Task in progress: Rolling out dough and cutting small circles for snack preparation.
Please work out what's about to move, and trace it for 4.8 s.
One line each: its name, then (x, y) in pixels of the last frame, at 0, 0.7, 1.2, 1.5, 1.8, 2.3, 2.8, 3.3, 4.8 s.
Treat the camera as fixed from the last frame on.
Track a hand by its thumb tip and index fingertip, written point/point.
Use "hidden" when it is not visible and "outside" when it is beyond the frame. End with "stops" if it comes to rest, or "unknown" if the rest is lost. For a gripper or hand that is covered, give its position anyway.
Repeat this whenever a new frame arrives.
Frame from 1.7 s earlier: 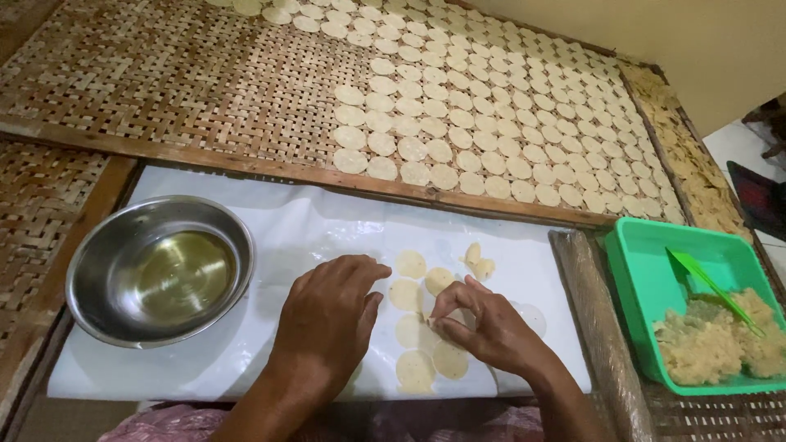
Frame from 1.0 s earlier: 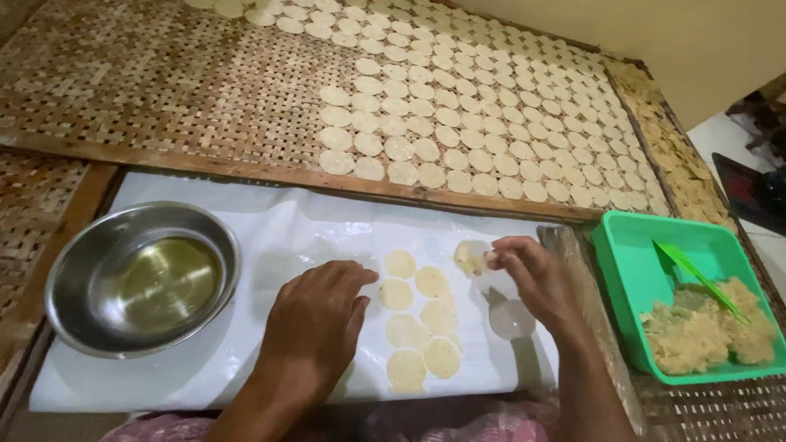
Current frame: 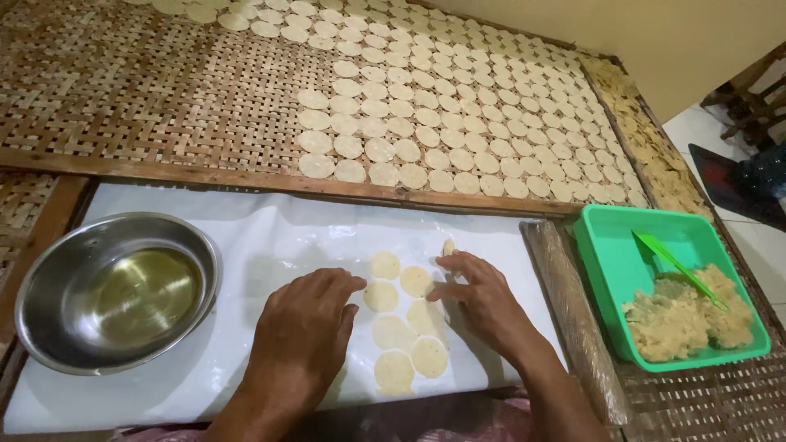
left hand: (351, 314)/(360, 279) (352, 315)/(357, 287) (350, 316)/(356, 288) (352, 319)/(358, 292) (349, 322)/(355, 294) (349, 323)/(355, 295) (344, 320)/(352, 291) (348, 322)/(356, 296) (350, 323)/(362, 300)
right hand: (463, 305)/(431, 298) (461, 282)/(462, 277) (455, 293)/(451, 290) (464, 335)/(445, 327) (464, 344)/(442, 332) (482, 281)/(475, 277) (479, 258)/(474, 252) (452, 335)/(433, 320) (432, 350)/(418, 332)

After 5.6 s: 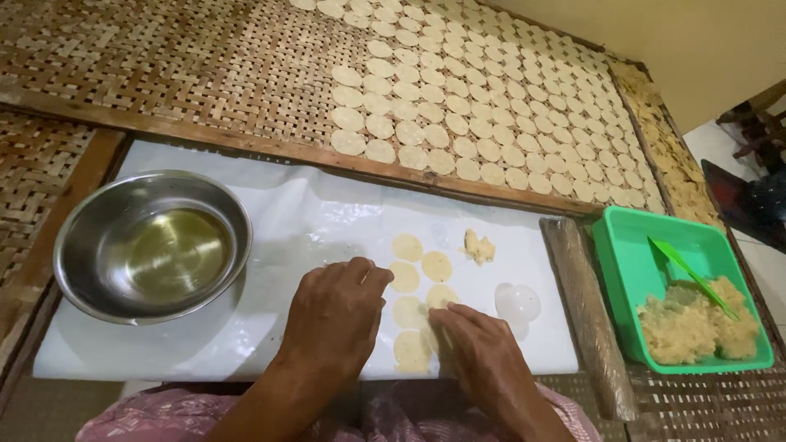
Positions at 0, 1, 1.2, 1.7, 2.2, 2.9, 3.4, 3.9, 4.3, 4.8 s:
right hand: (452, 344)/(435, 314) (459, 363)/(430, 311) (453, 361)/(430, 323) (448, 340)/(435, 314) (430, 346)/(423, 322) (426, 376)/(423, 344) (430, 377)/(436, 348) (434, 370)/(434, 346) (468, 351)/(462, 343) (488, 246)/(483, 237)

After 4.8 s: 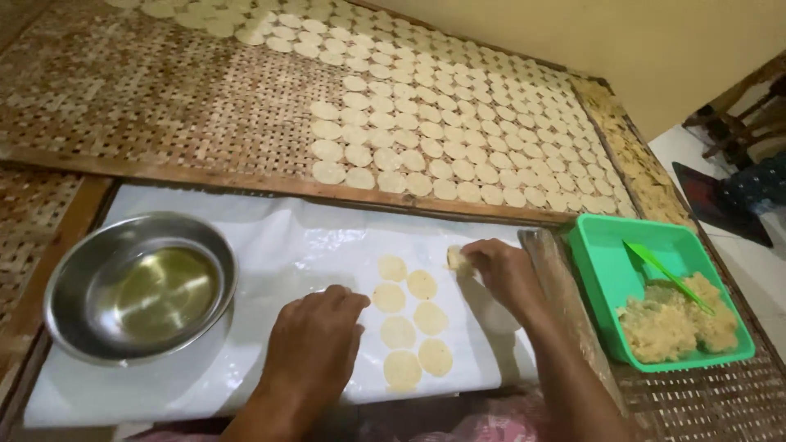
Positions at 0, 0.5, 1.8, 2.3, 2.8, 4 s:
thin round dough circle: (435, 357) (435, 357) (435, 357) (435, 357) hidden (420, 331)
left hand: (360, 332)/(367, 305) (357, 333)/(372, 297) (358, 340)/(372, 309) (358, 336)/(373, 308) (361, 333)/(374, 313) (381, 315)/(397, 304)
right hand: (472, 258)/(467, 250) (481, 262)/(474, 253) (466, 297)/(463, 292) (454, 330)/(451, 325) (428, 374)/(429, 354) (457, 329)/(449, 320)

